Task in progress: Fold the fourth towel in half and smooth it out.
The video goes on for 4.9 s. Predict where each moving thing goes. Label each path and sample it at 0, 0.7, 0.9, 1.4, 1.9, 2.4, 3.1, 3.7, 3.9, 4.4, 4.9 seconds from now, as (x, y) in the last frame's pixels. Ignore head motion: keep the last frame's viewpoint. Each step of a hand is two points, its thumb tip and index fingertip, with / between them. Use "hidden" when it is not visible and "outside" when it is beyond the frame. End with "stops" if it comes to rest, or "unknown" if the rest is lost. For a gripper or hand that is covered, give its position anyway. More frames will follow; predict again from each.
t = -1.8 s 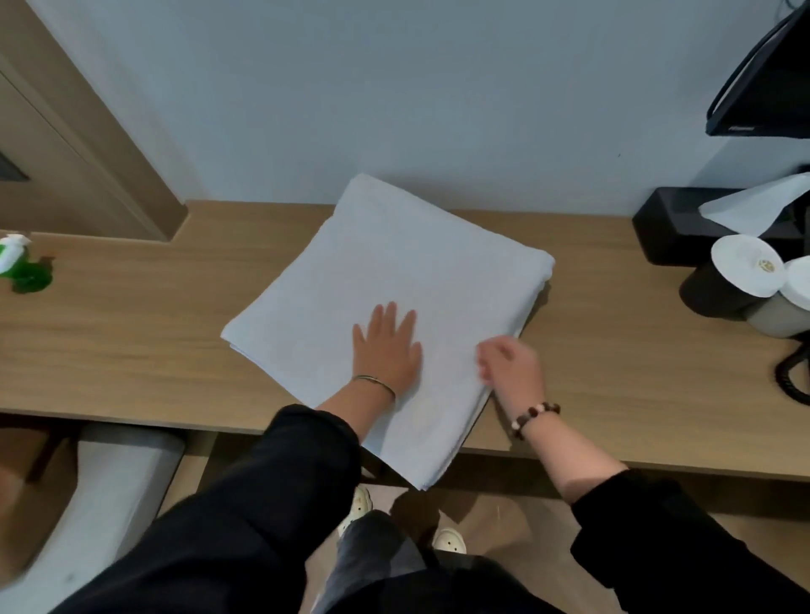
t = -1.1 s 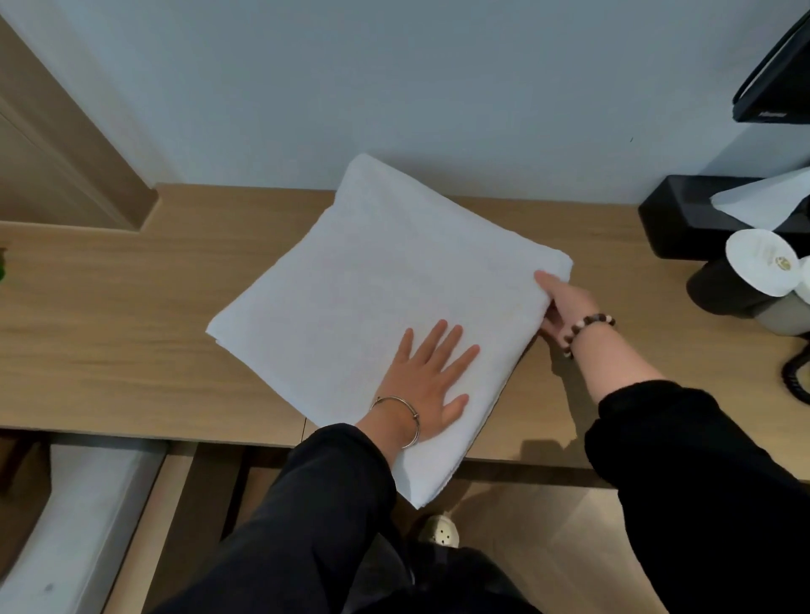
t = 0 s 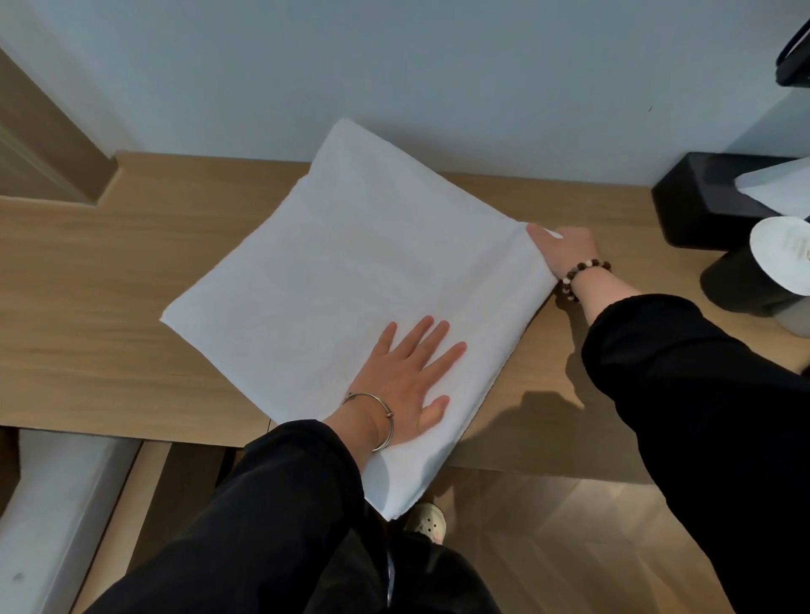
white folded towel: (367, 304) (365, 302) (357, 307) (376, 301) (379, 300) (368, 280) (383, 304) (447, 327) (438, 345) stops
left hand: (446, 391)/(462, 335) (467, 358)/(448, 303) (480, 332)/(449, 288) (384, 300)/(381, 260) (324, 279)/(310, 241) (281, 187)/(274, 176) (222, 276)/(215, 274) (244, 375)/(223, 364) (274, 373)/(243, 328) (230, 358)/(258, 355) (271, 352)/(272, 351)
right hand: (527, 227)/(551, 253) (482, 247)/(487, 213) (534, 272)/(526, 289) (524, 294)/(535, 299) (432, 288)/(445, 253) (360, 216)/(371, 179) (336, 277)/(355, 251) (359, 314)/(357, 277) (358, 308)/(356, 273) stops

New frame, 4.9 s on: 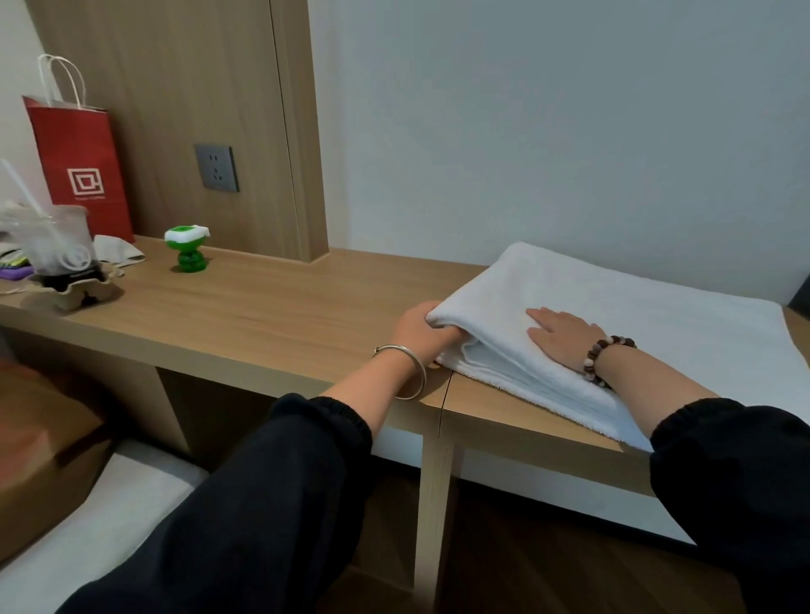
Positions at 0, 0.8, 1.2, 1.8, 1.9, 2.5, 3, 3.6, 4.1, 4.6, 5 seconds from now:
white folded towel: (626, 342) (626, 342) (623, 343) (592, 347) (591, 348) (576, 349) (564, 320) (571, 320) (569, 320) (564, 324) (560, 324)
left hand: (460, 328)/(460, 328) (466, 338)/(458, 315) (434, 330)/(451, 311) (394, 318)/(422, 304) (402, 311)/(412, 305) (467, 329)/(479, 313) (498, 354)/(500, 329) (479, 352)/(478, 354) (473, 365)/(467, 371) (444, 381)/(446, 389) (416, 332)/(414, 342)
right hand: (528, 326)/(527, 308) (528, 327)/(527, 308) (528, 326)/(528, 308) (548, 338)/(544, 318) (548, 342)/(541, 321) (580, 350)/(580, 363) (553, 334)/(539, 315) (568, 374)/(549, 357) (608, 396)/(562, 364) (700, 405)/(675, 400) (753, 369)/(752, 387)

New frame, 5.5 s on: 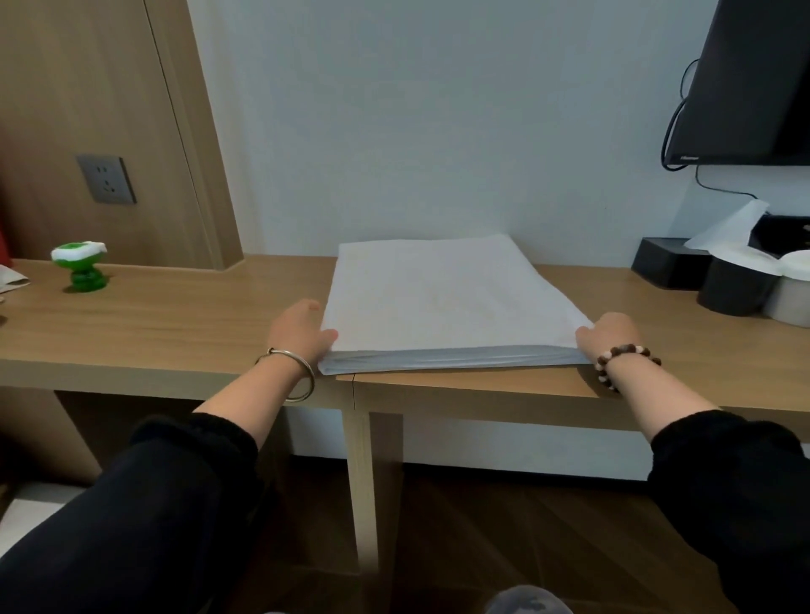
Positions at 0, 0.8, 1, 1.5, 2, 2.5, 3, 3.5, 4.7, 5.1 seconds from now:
white folded towel: (445, 297) (437, 293) (402, 305) (401, 308) (439, 301) (433, 297) (426, 297) (425, 299) (458, 293) (457, 290)
left hand: (331, 331)/(318, 308) (376, 318)/(380, 325) (333, 308)/(329, 303) (448, 329)/(451, 308) (391, 312)/(401, 293) (452, 361)/(451, 316) (448, 365)/(456, 318) (445, 361)/(452, 316) (377, 356)/(381, 325) (325, 363)/(342, 326)
right hand: (588, 333)/(598, 346) (493, 328)/(500, 336) (429, 315)/(425, 348) (492, 296)/(494, 317) (449, 325)/(451, 347) (511, 344)/(496, 324) (574, 340)/(561, 326) (571, 344)/(568, 327) (452, 304)/(451, 295) (404, 347)/(389, 317)

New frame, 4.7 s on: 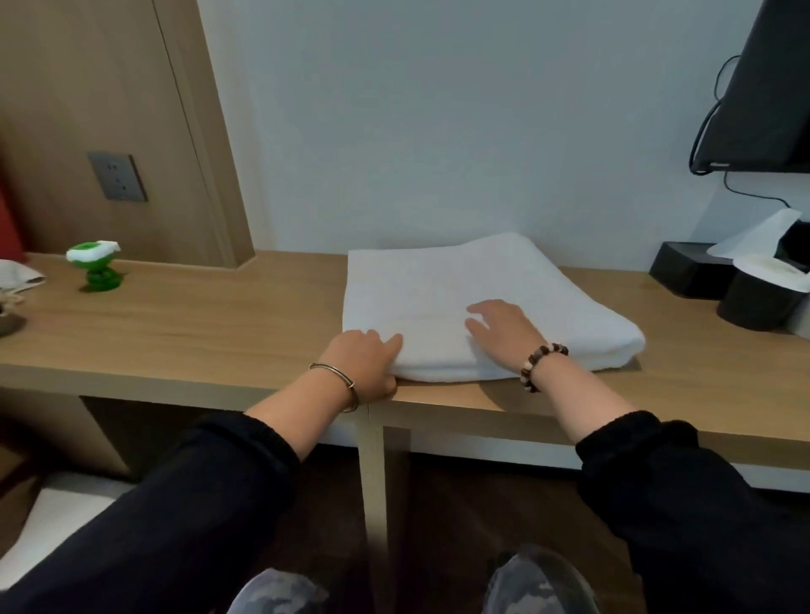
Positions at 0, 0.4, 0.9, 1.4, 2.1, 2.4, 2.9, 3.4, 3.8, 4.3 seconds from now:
white folded towel: (475, 306) (474, 306) (476, 308) (480, 307) (476, 322) (471, 319) (453, 327) (446, 331) (439, 337) (439, 328)
left hand: (392, 368)/(396, 336) (341, 376)/(358, 338) (363, 386)/(367, 339) (388, 364)/(371, 355) (463, 305)/(451, 320) (408, 321)/(391, 332) (415, 318)/(406, 297) (432, 273)/(431, 259) (397, 262)/(401, 246) (378, 276)/(385, 272)
right hand: (468, 317)/(467, 306) (420, 361)/(405, 329) (417, 364)/(395, 347) (471, 354)/(426, 330) (566, 338)/(553, 336) (533, 339)/(525, 314) (526, 318)/(535, 301) (452, 265)/(453, 252) (473, 268)/(468, 248) (491, 274)/(484, 266)

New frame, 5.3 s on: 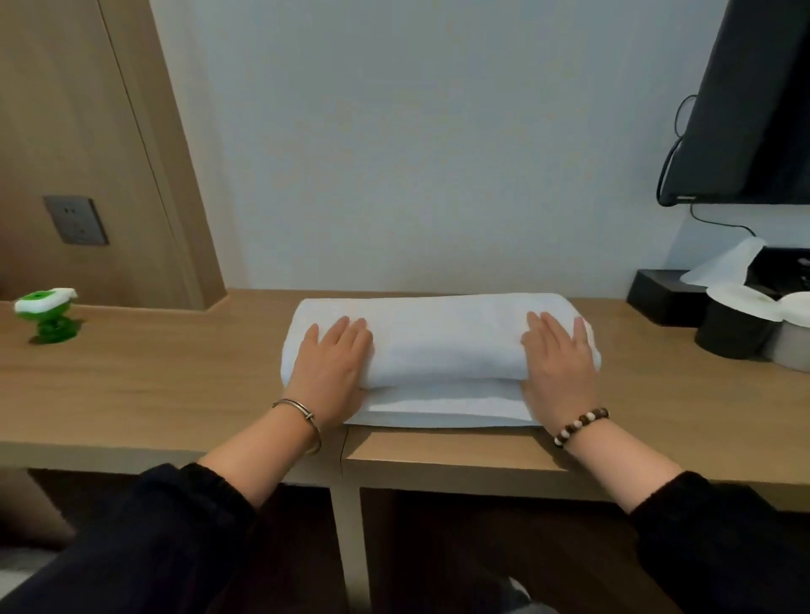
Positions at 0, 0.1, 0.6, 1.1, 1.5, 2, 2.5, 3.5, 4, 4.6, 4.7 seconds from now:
white folded towel: (440, 352) (440, 356) (432, 354) (432, 358) (427, 361) (430, 363) (379, 347) (368, 347) stops
left hand: (355, 383)/(360, 339) (363, 395)/(362, 350) (341, 367)/(370, 328) (339, 384)/(365, 355) (334, 416)/(356, 381) (438, 349)/(426, 316) (355, 326)/(369, 301) (411, 341)/(409, 315) (407, 342)/(407, 314) stops
right hand: (543, 374)/(536, 345) (544, 388)/(535, 358) (543, 396)/(531, 367) (531, 383)/(513, 352) (499, 332)/(500, 343) (462, 341)/(465, 309) (489, 328)/(474, 324) (480, 378)/(464, 349) (464, 377)/(466, 355) (479, 361)/(467, 347) (482, 359)/(464, 343)

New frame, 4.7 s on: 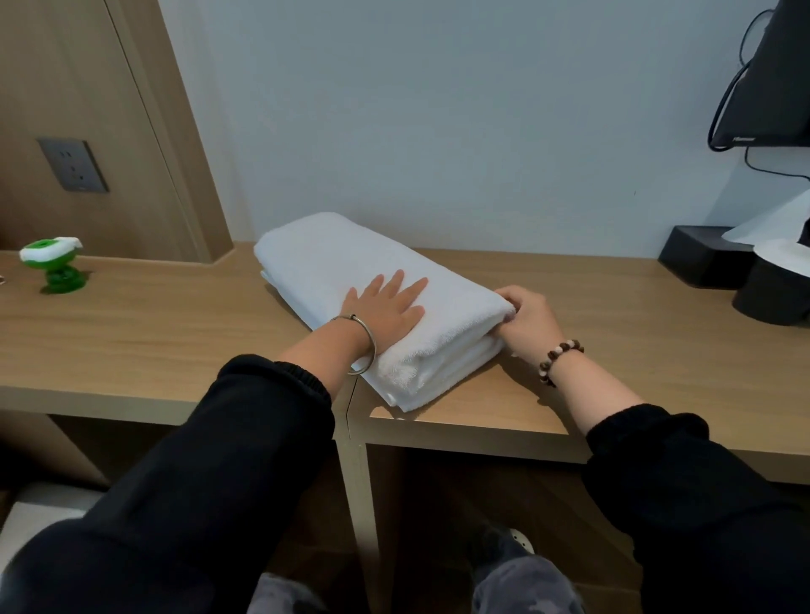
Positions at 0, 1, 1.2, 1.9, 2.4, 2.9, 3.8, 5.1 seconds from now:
white folded towel: (376, 304) (377, 303) (378, 304) (442, 312) (442, 311) (480, 307) (471, 306) (447, 324)
left hand: (416, 304)/(423, 275) (443, 297)/(455, 274) (443, 295)/(451, 269) (399, 298)/(402, 266) (359, 290)/(350, 265) (344, 310)/(342, 270) (336, 326)/(359, 311) (386, 302)/(376, 274)
right hand: (499, 319)/(480, 301) (499, 347)/(499, 369) (495, 315)/(507, 360) (498, 240)/(505, 222) (457, 280)/(454, 257) (425, 279)/(422, 263) (427, 281)/(420, 266) (480, 290)/(476, 265)

